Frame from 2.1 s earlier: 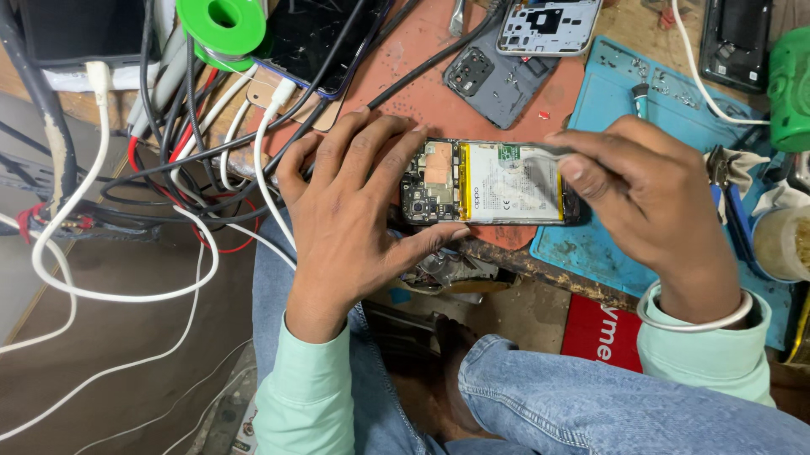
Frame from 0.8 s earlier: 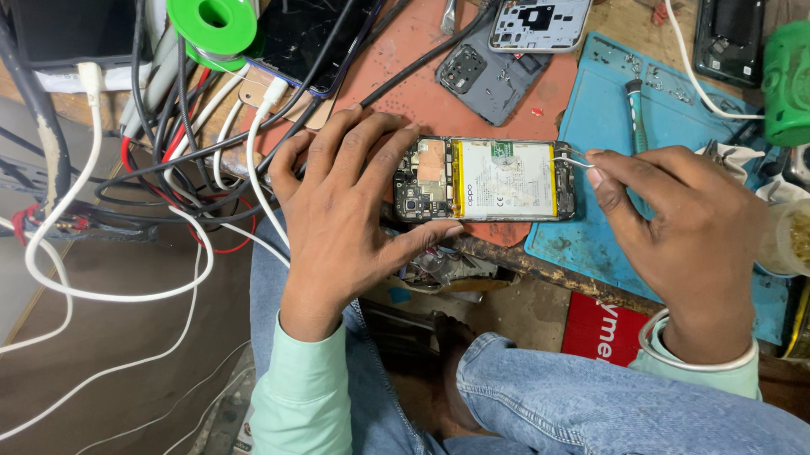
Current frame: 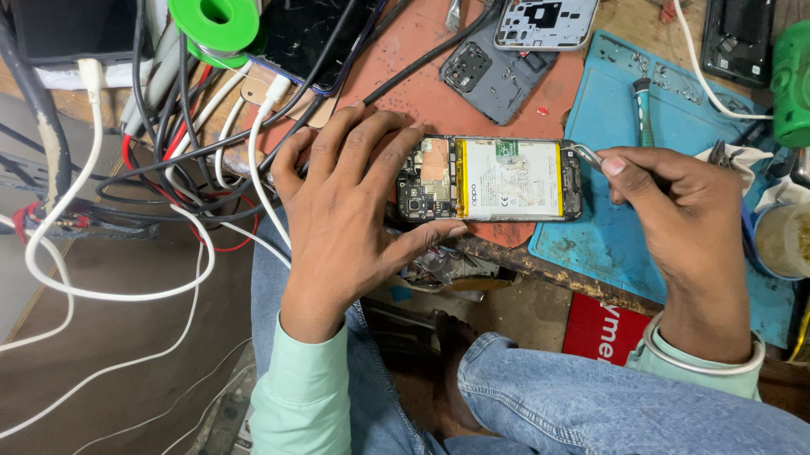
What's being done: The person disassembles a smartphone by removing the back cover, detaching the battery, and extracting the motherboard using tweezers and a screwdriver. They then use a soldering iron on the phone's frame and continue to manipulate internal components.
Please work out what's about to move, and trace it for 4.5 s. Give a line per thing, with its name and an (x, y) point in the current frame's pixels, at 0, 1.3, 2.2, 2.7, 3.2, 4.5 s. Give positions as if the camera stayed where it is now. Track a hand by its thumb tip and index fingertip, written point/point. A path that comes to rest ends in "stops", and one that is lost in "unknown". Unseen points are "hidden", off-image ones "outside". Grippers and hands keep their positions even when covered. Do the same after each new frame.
curved metal tweezers: (602, 162) (624, 118) (568, 71) (627, 49) (636, 53) (695, 154)
white and yellow phone battery: (510, 178) (510, 178) (510, 178) (521, 184) (522, 181) (553, 164)
right hand: (609, 162)/(603, 152) (564, 115)/(591, 126) (552, 62)/(549, 115) (575, 70)/(570, 110) (577, 71)/(587, 108) (655, 110)/(670, 119)

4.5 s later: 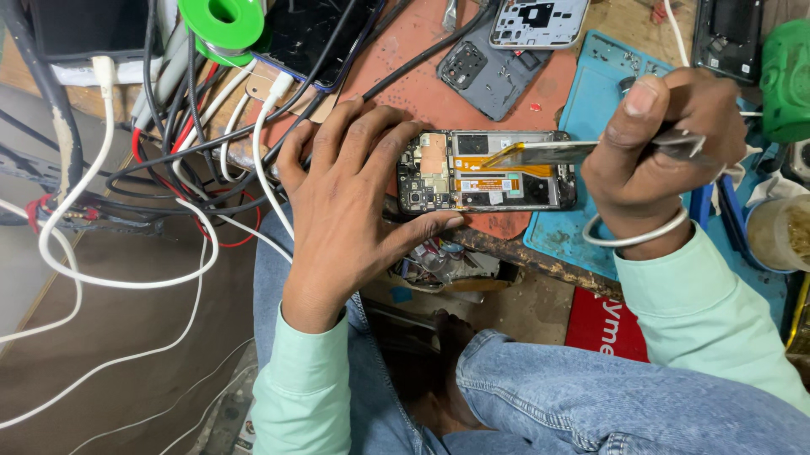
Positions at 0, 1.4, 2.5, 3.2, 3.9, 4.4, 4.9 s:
curved metal tweezers: (677, 142) outside (497, 73) (493, 77) (506, 121) (564, 53) (574, 57)
white and yellow phone battery: (544, 154) (690, 129) (652, 162) stops
left hand: (462, 220)/(418, 121) (474, 225)/(414, 110) (458, 216)/(403, 113) stops
right hand: (638, 99)/(654, 109) (714, 91)/(770, 85) (449, 151)/(491, 121) (461, 156)/(498, 122) (472, 177)/(521, 149) (556, 90)/(549, 101) (622, 53)/(575, 97)

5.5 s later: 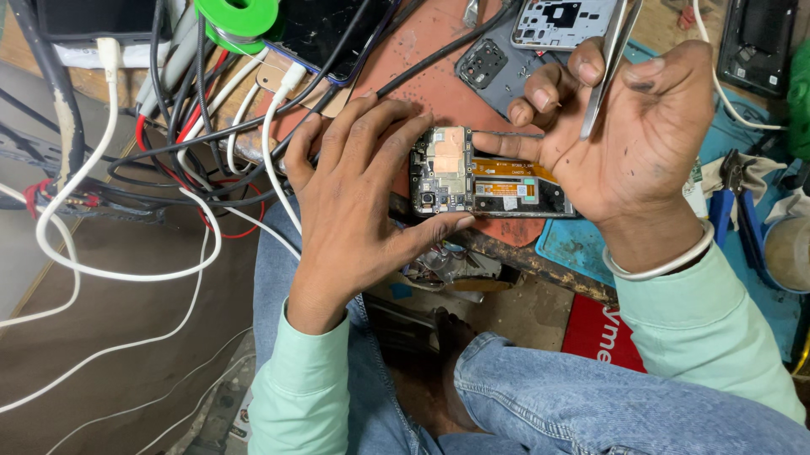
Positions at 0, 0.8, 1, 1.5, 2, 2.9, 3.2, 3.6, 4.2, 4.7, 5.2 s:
curved metal tweezers: (609, 66) (552, 67) (558, 67) (564, 65) (559, 67) (543, 80) (543, 78) (546, 77) (589, 57) (595, 72) (567, 88)
phone motherboard with copper shields: (440, 169) (446, 169) (448, 166) (450, 163) (451, 165) (450, 170) (451, 171) (451, 171) (462, 147) (453, 154) (444, 174)
left hand: (472, 222)/(424, 116) (477, 225)/(431, 110) (478, 225)/(424, 105) (478, 225)/(429, 121) (438, 220)/(419, 160) (435, 219)/(437, 200) (439, 215)/(439, 192) (443, 241)/(427, 155) (450, 196)/(408, 106) (445, 187)/(427, 140) (424, 194)/(415, 171)
right hand: (648, 63)/(597, 99) (476, 139)/(537, 116) (483, 131)/(538, 108) (490, 131)/(544, 111) (489, 132)/(543, 117) (485, 140)/(533, 123) (483, 143)/(532, 125) (486, 141)/(533, 123) (511, 118)/(563, 103) (509, 127)/(562, 123) (508, 150)/(549, 136)

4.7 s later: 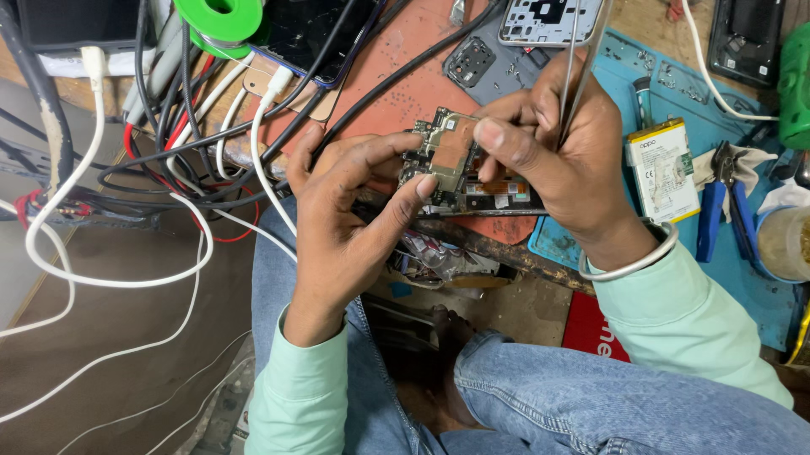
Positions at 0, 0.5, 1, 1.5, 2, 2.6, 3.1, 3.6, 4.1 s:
curved metal tweezers: (577, 70) (550, 86) (527, 99) (521, 106) (521, 101) (509, 107) (524, 94) (555, 75) (585, 88)
phone motherboard with copper shields: (440, 154) (433, 175) (429, 213) (424, 218) (431, 223) (439, 223) (429, 212) (424, 177) (412, 182)
left hand: (432, 188)/(412, 142) (411, 195)/(401, 174) (410, 222)/(409, 208) (399, 228)/(396, 214) (403, 233)/(404, 217) (412, 233)/(413, 217) (405, 223)/(409, 205) (432, 190)/(382, 90) (440, 186)/(405, 104)
right hand: (493, 127)/(546, 121) (493, 150)/(534, 135) (482, 181)/(523, 146) (468, 193)/(517, 152) (464, 191)/(520, 152) (463, 201)/(515, 156) (475, 183)/(520, 145) (477, 153)/(531, 119) (603, 75)/(562, 121)

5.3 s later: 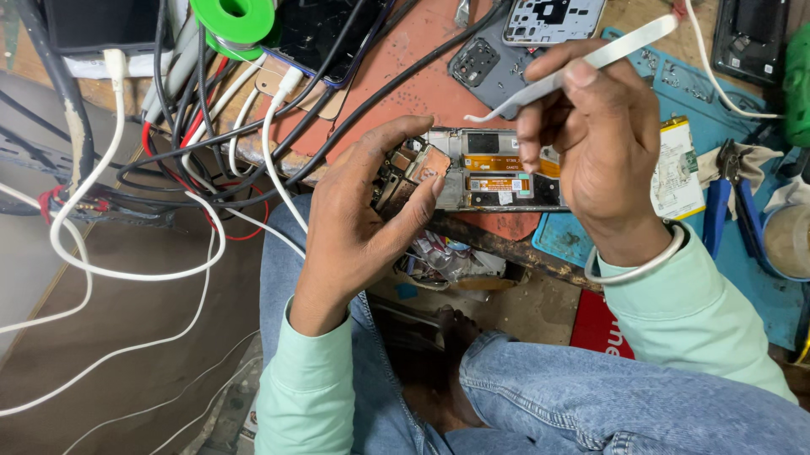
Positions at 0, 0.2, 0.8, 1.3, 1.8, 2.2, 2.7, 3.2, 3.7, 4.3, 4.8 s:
curved metal tweezers: (576, 73) (533, 110) (529, 120) (531, 121) (533, 115) (526, 118) (530, 118) (527, 126) (541, 113) (545, 162) (513, 202)
phone motherboard with copper shields: (411, 177) (411, 177) (414, 179) (412, 176) (411, 175) (409, 176) (411, 176) (415, 179) (402, 168) (388, 157) (389, 163)
left hand: (436, 187)/(420, 125) (436, 187)/(417, 127) (438, 189)/(426, 128) (434, 186)/(419, 123) (437, 186)/(419, 124) (438, 184)/(419, 123) (441, 185)/(422, 124) (438, 190)/(431, 120) (428, 174)/(402, 113) (414, 161)/(384, 101) (412, 169)/(389, 110)
right hand: (579, 74)/(537, 88) (532, 110)/(509, 120) (516, 128)/(499, 139) (523, 125)/(506, 138) (529, 117)/(508, 125) (516, 124)/(503, 135) (517, 125)/(503, 139) (512, 137)/(498, 147) (533, 121)/(516, 133) (495, 205)/(536, 172) (470, 223)/(499, 209)

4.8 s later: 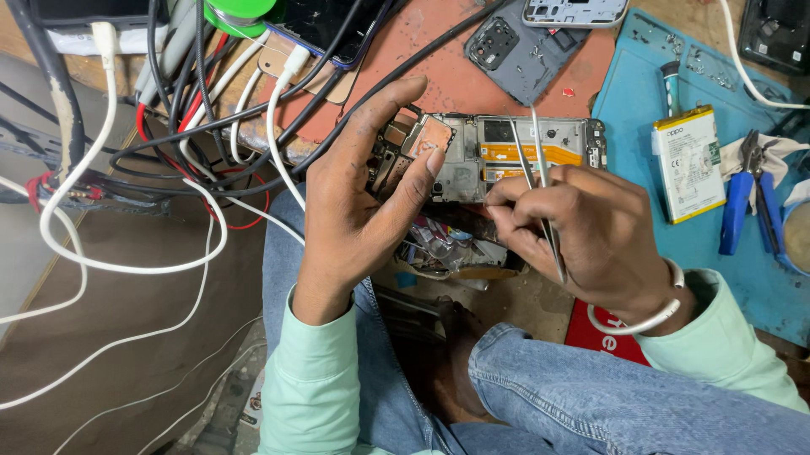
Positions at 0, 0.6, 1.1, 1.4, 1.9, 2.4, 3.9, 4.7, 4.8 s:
curved metal tweezers: (542, 196) (603, 192) (777, 52) (774, 45) (778, 49) outside outside outside (809, 81)
phone motherboard with copper shields: (410, 153) (419, 160) (425, 159) (426, 156) (427, 153) (427, 155) (437, 161) stops
tiny phone component: hidden (525, 201) (663, 68) (662, 59) (627, 57) stops
left hand: (435, 159)/(411, 94) (444, 167)/(428, 104) (450, 166)/(433, 101) (450, 165)/(433, 101) (450, 162)/(433, 98) (454, 162)/(433, 99) (459, 200)/(436, 94) (461, 196)/(435, 83) (457, 197)/(425, 74)
right hand: (492, 217)/(528, 204) (533, 211)/(581, 184) (693, 74)/(760, 43) (695, 64)/(751, 38) (718, 66)/(751, 42) (775, 42)/(775, 34) (760, 65)/(772, 45) (760, 61)/(763, 50) (753, 69)/(766, 51)

